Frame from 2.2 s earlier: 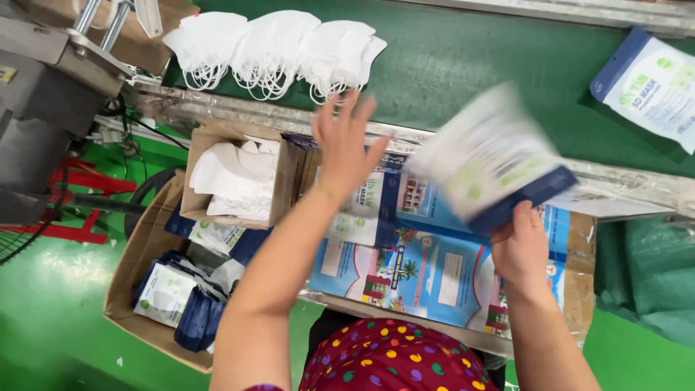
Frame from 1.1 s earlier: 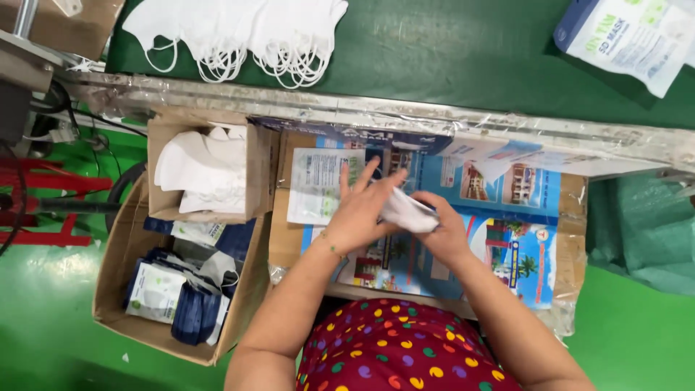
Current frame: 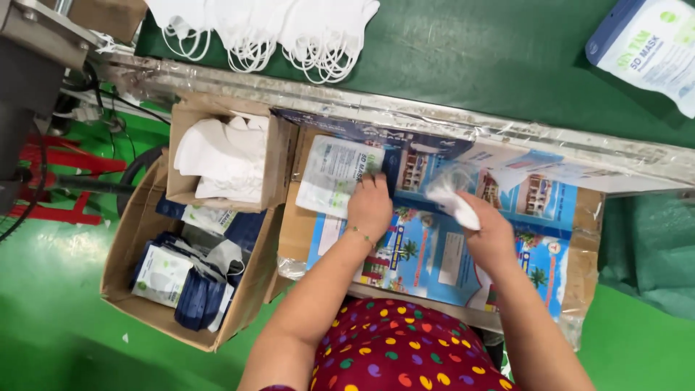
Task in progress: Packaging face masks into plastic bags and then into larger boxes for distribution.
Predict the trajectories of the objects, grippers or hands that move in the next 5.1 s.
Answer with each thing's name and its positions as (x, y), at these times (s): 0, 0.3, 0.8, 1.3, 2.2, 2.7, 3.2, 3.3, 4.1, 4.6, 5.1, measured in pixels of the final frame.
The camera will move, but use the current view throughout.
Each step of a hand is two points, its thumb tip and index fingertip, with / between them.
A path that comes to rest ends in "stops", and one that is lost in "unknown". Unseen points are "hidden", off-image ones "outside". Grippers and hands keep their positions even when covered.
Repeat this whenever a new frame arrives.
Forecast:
white and navy mask pouch: (342, 176) (344, 175) (370, 204) (388, 226) (609, 100) (655, 70) stops
bunch of white face masks: (454, 202) (416, 223) (411, 200) hidden hidden hidden hidden hidden hidden hidden hidden
bunch of white face masks: (326, 33) (326, 33) (326, 33) (326, 33) (326, 33) (326, 33) (326, 33) (326, 33) outside (424, 203) (431, 215)
left hand: (381, 194)/(379, 174) (381, 186)/(372, 188) (383, 195)/(389, 195) (416, 206)/(417, 208) (491, 303)/(521, 234) (442, 279)/(485, 251) (425, 234)/(426, 200) (393, 218)/(396, 188) (357, 33)/(358, 19) (396, 228)/(386, 164) (406, 222)/(428, 189)
right hand: (459, 213)/(457, 191) (426, 227)/(427, 217) (412, 224)/(403, 212) (418, 245)/(416, 239) (520, 188)/(504, 181) (474, 206)/(469, 198) (458, 216)/(459, 207) (453, 221)/(454, 213) (451, 213)/(450, 202) (444, 214)/(450, 196) (418, 226)/(422, 208)

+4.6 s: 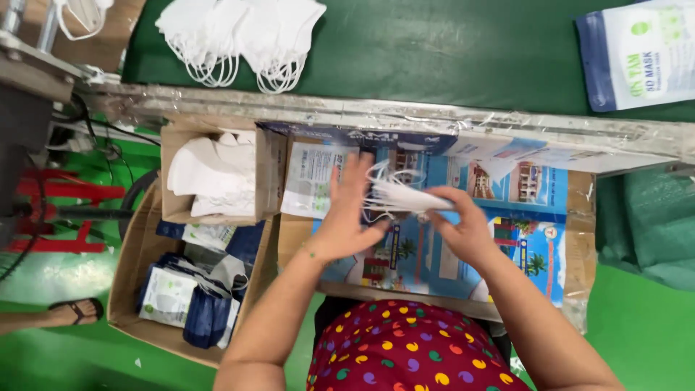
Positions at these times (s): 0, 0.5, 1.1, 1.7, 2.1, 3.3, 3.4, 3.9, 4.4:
white and navy mask pouch: (313, 180) (313, 180) (313, 180) (321, 172) (339, 182) (389, 250) (388, 251) hidden hidden
bunch of white face masks: (404, 197) (414, 208) (429, 226) (422, 196) (412, 223) hidden hidden hidden hidden
left hand: (384, 223)/(368, 160) (396, 216)/(414, 182) (361, 188)/(363, 168) (368, 183)/(364, 179) (379, 189)/(372, 191) (389, 219)/(385, 209) (394, 228)/(391, 216) (208, 252)/(203, 248) (228, 227)/(223, 246)
right hand: (433, 205)/(438, 187) (409, 219)/(412, 201) (445, 236)/(433, 215) (443, 213)/(432, 190) (416, 223)/(415, 199) (408, 221)/(412, 201) (404, 219)/(401, 203) (490, 167)/(496, 175) (486, 197)/(482, 195)

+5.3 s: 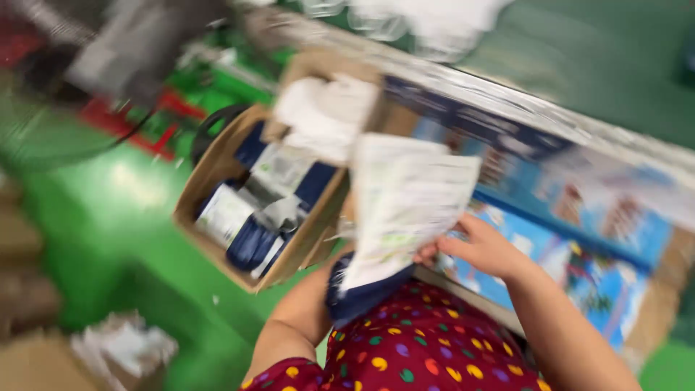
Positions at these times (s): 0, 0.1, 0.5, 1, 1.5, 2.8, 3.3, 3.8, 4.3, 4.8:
stack of empty mask pouches: (396, 223) (426, 247) (514, 239) (486, 225) (474, 260) (442, 171) stops
bunch of white face masks: (451, 24) (451, 24) (451, 24) (451, 24) (451, 24) (451, 24) (451, 24) (571, 111) (516, 238) (568, 259)
left hand: (317, 194)/(323, 189) (368, 189)/(375, 184) (481, 221)/(499, 219) (460, 232)/(465, 204) (440, 255)/(453, 212) (305, 203)/(303, 213) (487, 105)/(487, 51) (540, 144)/(539, 127) (494, 233)/(544, 204) (455, 195)/(460, 178)
right hand: (438, 243)/(426, 237) (457, 257)/(445, 255) (546, 250)/(545, 232) (496, 240)/(503, 224) outside (474, 255)/(474, 234) (452, 245)/(465, 216) (590, 226)/(617, 192) (491, 256)/(535, 214) (557, 262)/(555, 240)

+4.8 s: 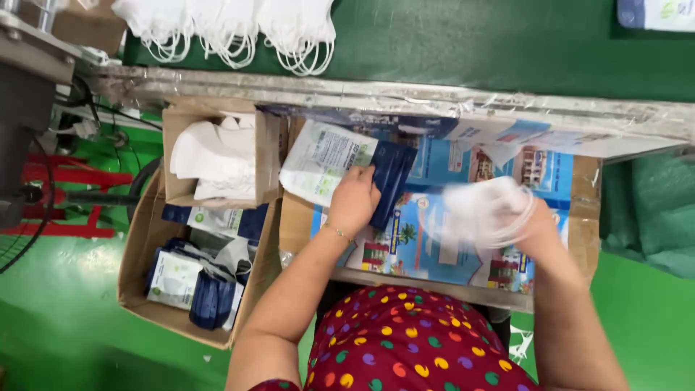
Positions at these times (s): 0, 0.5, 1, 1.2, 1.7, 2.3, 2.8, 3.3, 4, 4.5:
white and navy mask pouch: (339, 165) (334, 163) (365, 193) (388, 205) (398, 216) (405, 222) (584, 49) stops
white and navy mask pouch: hidden hidden hidden hidden (328, 164) (328, 164) (328, 164) (328, 164) (340, 167) (385, 172)
bunch of white face masks: (483, 213) (442, 197) (431, 197) (426, 204) hidden hidden hidden hidden hidden hidden
bunch of white face masks: (298, 30) (298, 30) (298, 30) (298, 30) (298, 30) (298, 30) outside (444, 204) (476, 183) (431, 204)
left hand: (374, 185)/(373, 167) (364, 169)/(357, 170) (406, 209)/(401, 206) (393, 191)/(386, 160) (387, 186)/(387, 186) (395, 185)/(397, 179) (365, 35)/outside (417, 217)/(422, 154) (372, 178)/(369, 163) (405, 202)/(399, 198)
right hand: (477, 218)/(470, 198) (453, 215)/(448, 201) (423, 202)/(430, 189) (421, 224)/(414, 216) (423, 237)/(421, 235) (442, 212)/(440, 212) (474, 199)/(464, 186) (457, 220)/(456, 192) (474, 199)/(478, 181) (426, 203)/(430, 194)

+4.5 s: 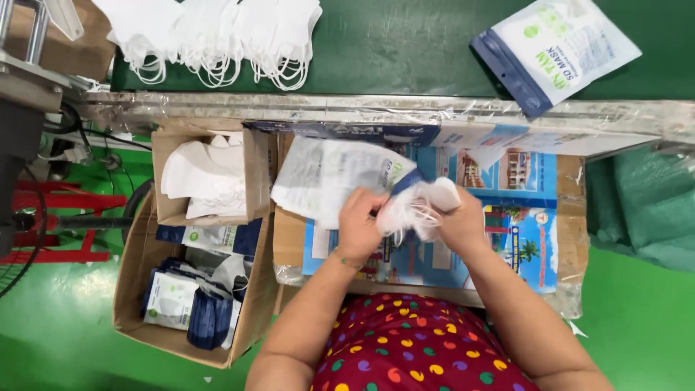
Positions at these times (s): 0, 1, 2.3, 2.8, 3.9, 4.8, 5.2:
white and navy mask pouch: (369, 179) (388, 240) outside stops
white and navy mask pouch: hidden (329, 177) (329, 177) (329, 177) (332, 178) (394, 231) (399, 233)
bunch of white face masks: (280, 39) (280, 39) (425, 185) (436, 198) (432, 208) (423, 208) hidden
left hand: (396, 206)/(389, 202) (403, 210)/(393, 204) (408, 199)/(414, 172) (422, 207)/(428, 153) (378, 186)/(374, 178) (396, 195)/(393, 179) (411, 211)/(410, 210)
right hand: (416, 206)/(420, 196) (416, 222)/(423, 198) (450, 188)/(451, 164) (421, 224)/(436, 185) (452, 224)/(440, 211) (421, 234)/(413, 222) (420, 234)/(415, 228)

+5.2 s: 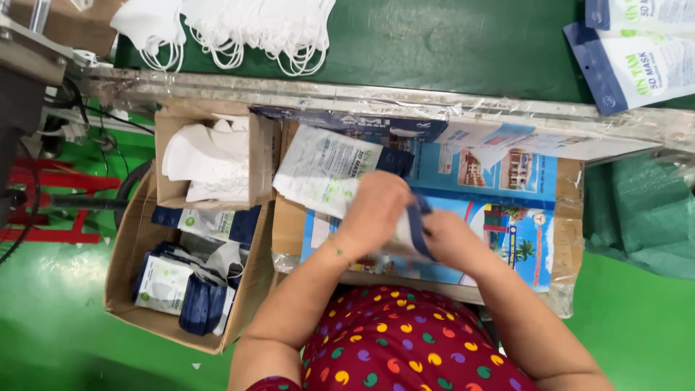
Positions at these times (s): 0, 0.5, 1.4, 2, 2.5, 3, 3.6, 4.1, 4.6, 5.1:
white and navy mask pouch: (397, 234) (395, 246) (544, 49) (569, 33) stops
white and navy mask pouch: (335, 169) (335, 169) (335, 169) (335, 169) (335, 169) (335, 169) (337, 174) (388, 183) (401, 237) (408, 233)
bunch of white face masks: (295, 30) (295, 30) (276, 15) (433, 155) (435, 212) (436, 223) (442, 203) (446, 198) hidden hidden
left hand: (411, 212)/(410, 211) (408, 217)/(395, 214) (343, 53)/outside (398, 166)/(408, 147) (417, 220)/(433, 177) (411, 229)/(441, 202) (373, 181)/(366, 178) (397, 209)/(393, 206) (416, 217)/(415, 210) (413, 222)/(410, 217)
right hand: (417, 237)/(412, 231) (419, 224)/(415, 214) (507, 161)/(483, 145) (516, 175)/(460, 145) (424, 226)/(441, 185) (430, 227)/(427, 211) (459, 216)/(450, 202) (428, 202)/(438, 194) (428, 253)/(428, 245) (422, 224)/(417, 211)

